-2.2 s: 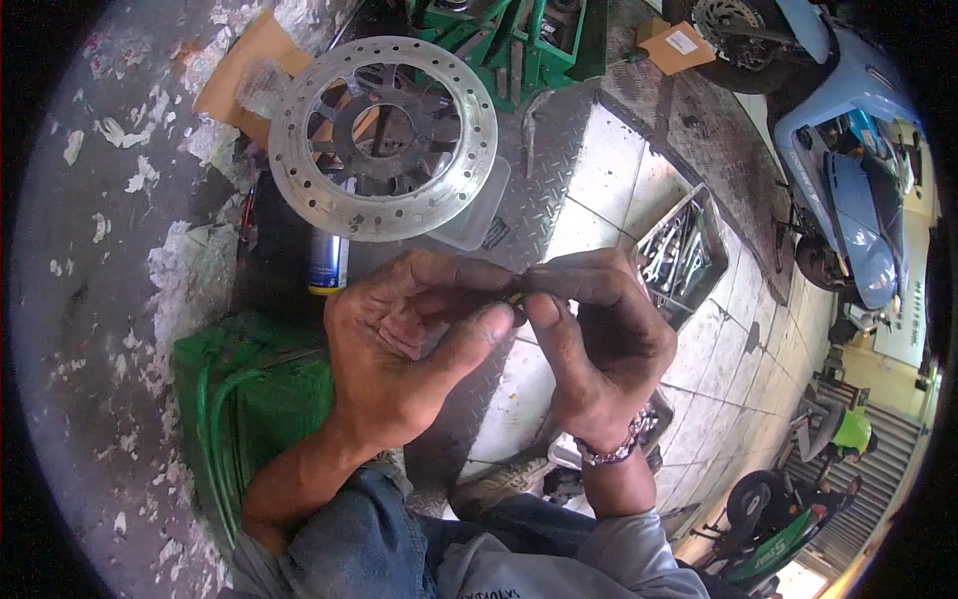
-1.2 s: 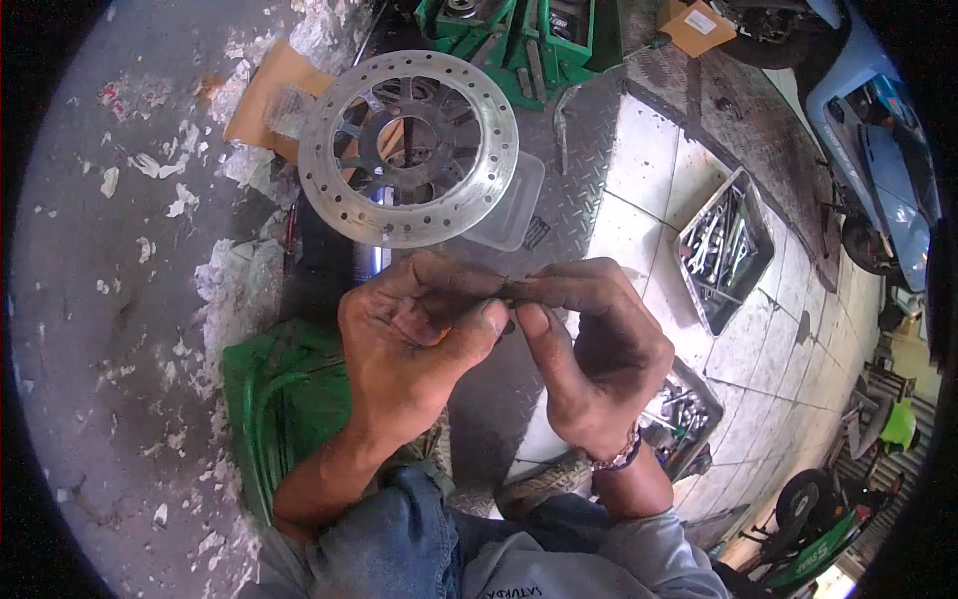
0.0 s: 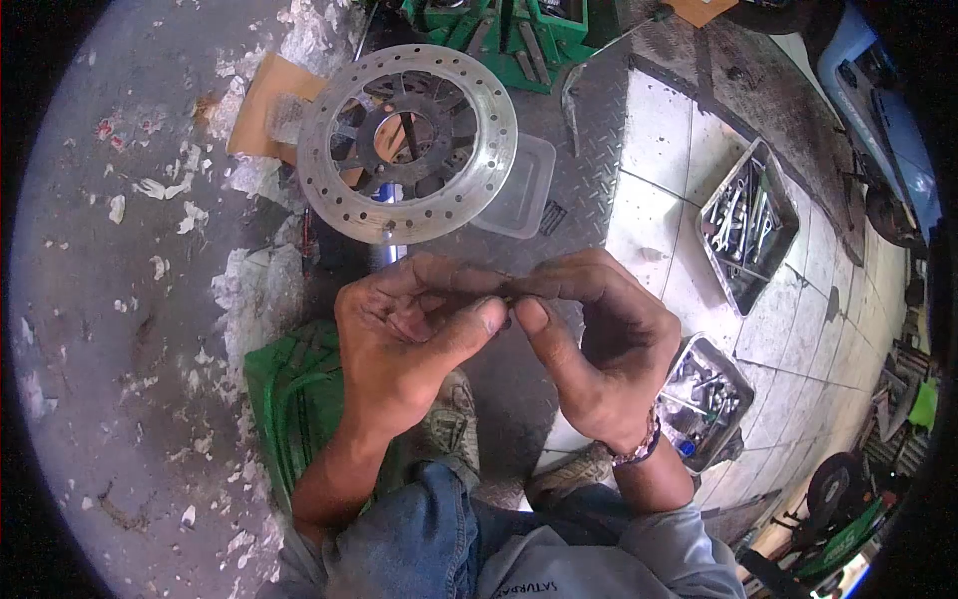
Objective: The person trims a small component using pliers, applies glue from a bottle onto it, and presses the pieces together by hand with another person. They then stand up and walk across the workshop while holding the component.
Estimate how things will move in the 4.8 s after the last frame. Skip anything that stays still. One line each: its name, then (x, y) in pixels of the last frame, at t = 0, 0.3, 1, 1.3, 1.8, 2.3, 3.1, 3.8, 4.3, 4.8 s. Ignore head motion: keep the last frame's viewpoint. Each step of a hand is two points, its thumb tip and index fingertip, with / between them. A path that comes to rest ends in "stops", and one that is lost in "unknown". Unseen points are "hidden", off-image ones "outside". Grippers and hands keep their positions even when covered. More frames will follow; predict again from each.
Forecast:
small black and yellow component: (509, 299) (508, 296) (508, 298) (502, 296) (505, 296) (511, 310) (509, 313) (498, 320) (534, 361) (519, 377)
left hand: (489, 311)/(486, 277) (489, 315)/(489, 282) (491, 314)/(493, 274) (485, 310)/(484, 272) (499, 322)/(498, 269) (502, 325)/(499, 279) (501, 327)/(503, 288) (501, 334)/(496, 296) (530, 376)/(534, 346) (522, 392)/(516, 362)
right hand: (525, 309)/(530, 294) (525, 309)/(533, 295) (523, 305)/(537, 295) (520, 308)/(532, 295) (532, 298)/(536, 287) (548, 309)/(549, 292) (541, 316)/(549, 305) (595, 288)/(600, 279) (666, 304)/(677, 301) (652, 261)/(661, 257)

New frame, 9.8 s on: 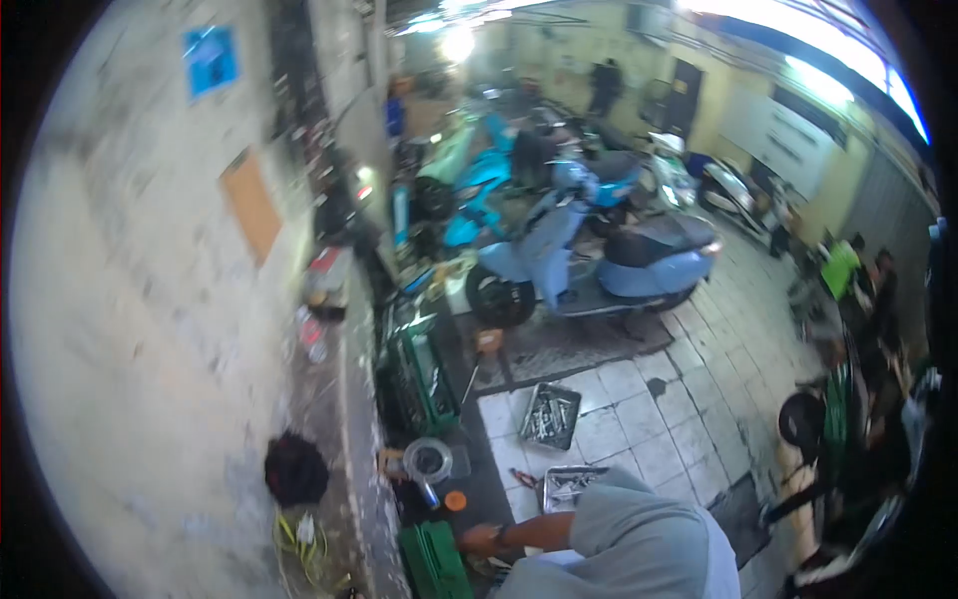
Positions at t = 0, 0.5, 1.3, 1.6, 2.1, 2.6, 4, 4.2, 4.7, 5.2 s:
small black and yellow component: (466, 560) (584, 389) (730, 311) (745, 271) (756, 237) (761, 214) (733, 162) (722, 151) (697, 130) (681, 121)
left hand: (356, 597)/(353, 593) (591, 395)/(583, 384) (733, 317)/(731, 310) (747, 275)/(745, 271) (758, 241)/(757, 237) (763, 216)/(762, 213) (734, 163)/(732, 161) (723, 152)/(722, 150) (698, 131)/(697, 130) (682, 122)/(681, 121)
right hand: (473, 553)/(453, 545) (705, 494)/(698, 502) (697, 509)/(691, 512) (722, 462)/(717, 466) (740, 408)/(737, 412) (784, 337)/(782, 339) (760, 221)/(761, 222) (745, 189)/(744, 190) (722, 197)/(722, 199) (693, 146)/(693, 147)

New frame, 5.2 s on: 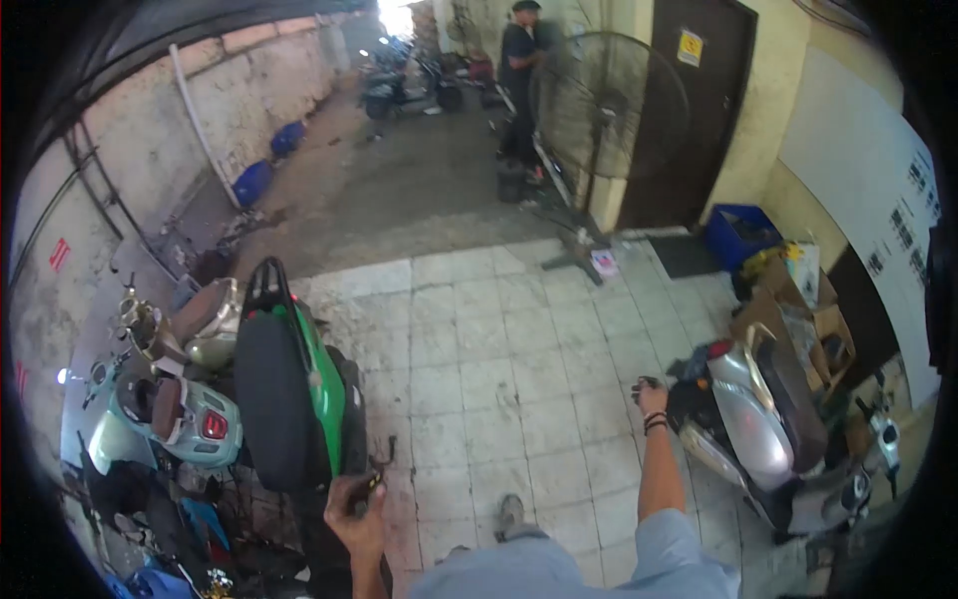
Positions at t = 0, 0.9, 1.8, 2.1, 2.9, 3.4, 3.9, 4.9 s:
small black and yellow component: (371, 482) (372, 258) (406, 128) (412, 116) (428, 116) (437, 140) (438, 139) (407, 125)
left hand: (383, 486)/(371, 481) (379, 244)/(375, 240) (410, 129)/(407, 127) (415, 116)/(413, 115) (430, 117)/(428, 116) (439, 139)/(436, 141) (440, 138)/(437, 141) (409, 125)/(405, 125)
right hand: (642, 380)/(638, 382) (580, 367)/(585, 372) (498, 173)/(499, 177) (502, 173)/(503, 178) (501, 153)/(505, 157) (516, 170)/(520, 172) (519, 167)/(524, 166) (412, 196)/(414, 200)

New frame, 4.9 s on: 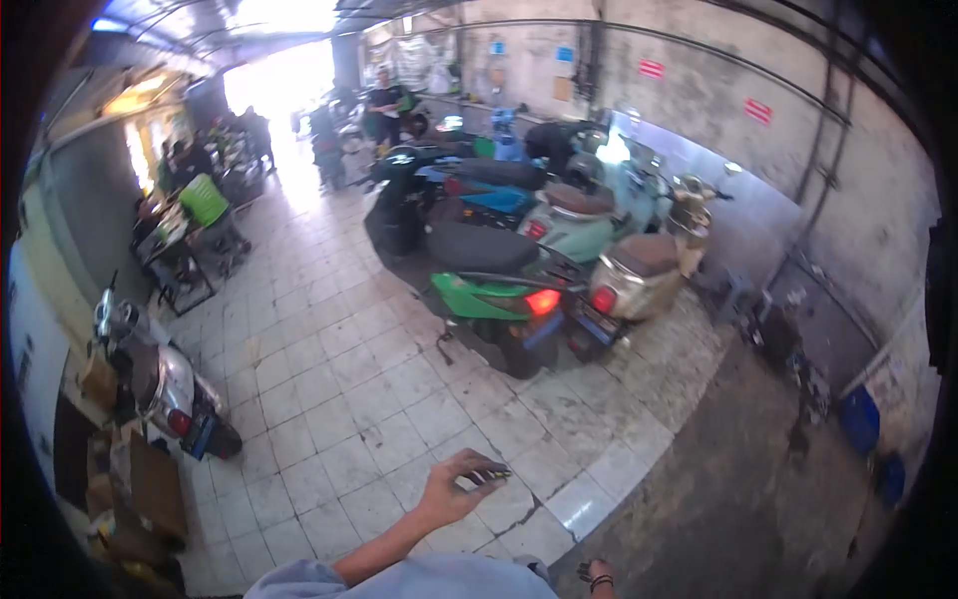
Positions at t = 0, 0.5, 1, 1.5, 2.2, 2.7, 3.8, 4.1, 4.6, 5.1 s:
small black and yellow component: (498, 473) (332, 268) (276, 199) (282, 169) (301, 148) (329, 126) (402, 104) (425, 98) (453, 96) (478, 91)
left hand: (501, 484)/(505, 469) (332, 274)/(329, 264) (276, 204)/(271, 198) (281, 172)/(279, 166) (301, 149)/(300, 146) (329, 127)/(329, 124) (401, 105)/(402, 102) (424, 99)/(425, 97) (452, 97)/(453, 95) (477, 92)/(478, 90)
right hand: (589, 559)/(585, 560) (493, 457)/(491, 463) (387, 293)/(389, 299) (364, 301)/(363, 311) (349, 187)/(351, 190) (354, 201)/(352, 205) (377, 173)/(375, 174) (424, 153)/(423, 155) (467, 130)/(469, 133) (460, 141)/(458, 144)

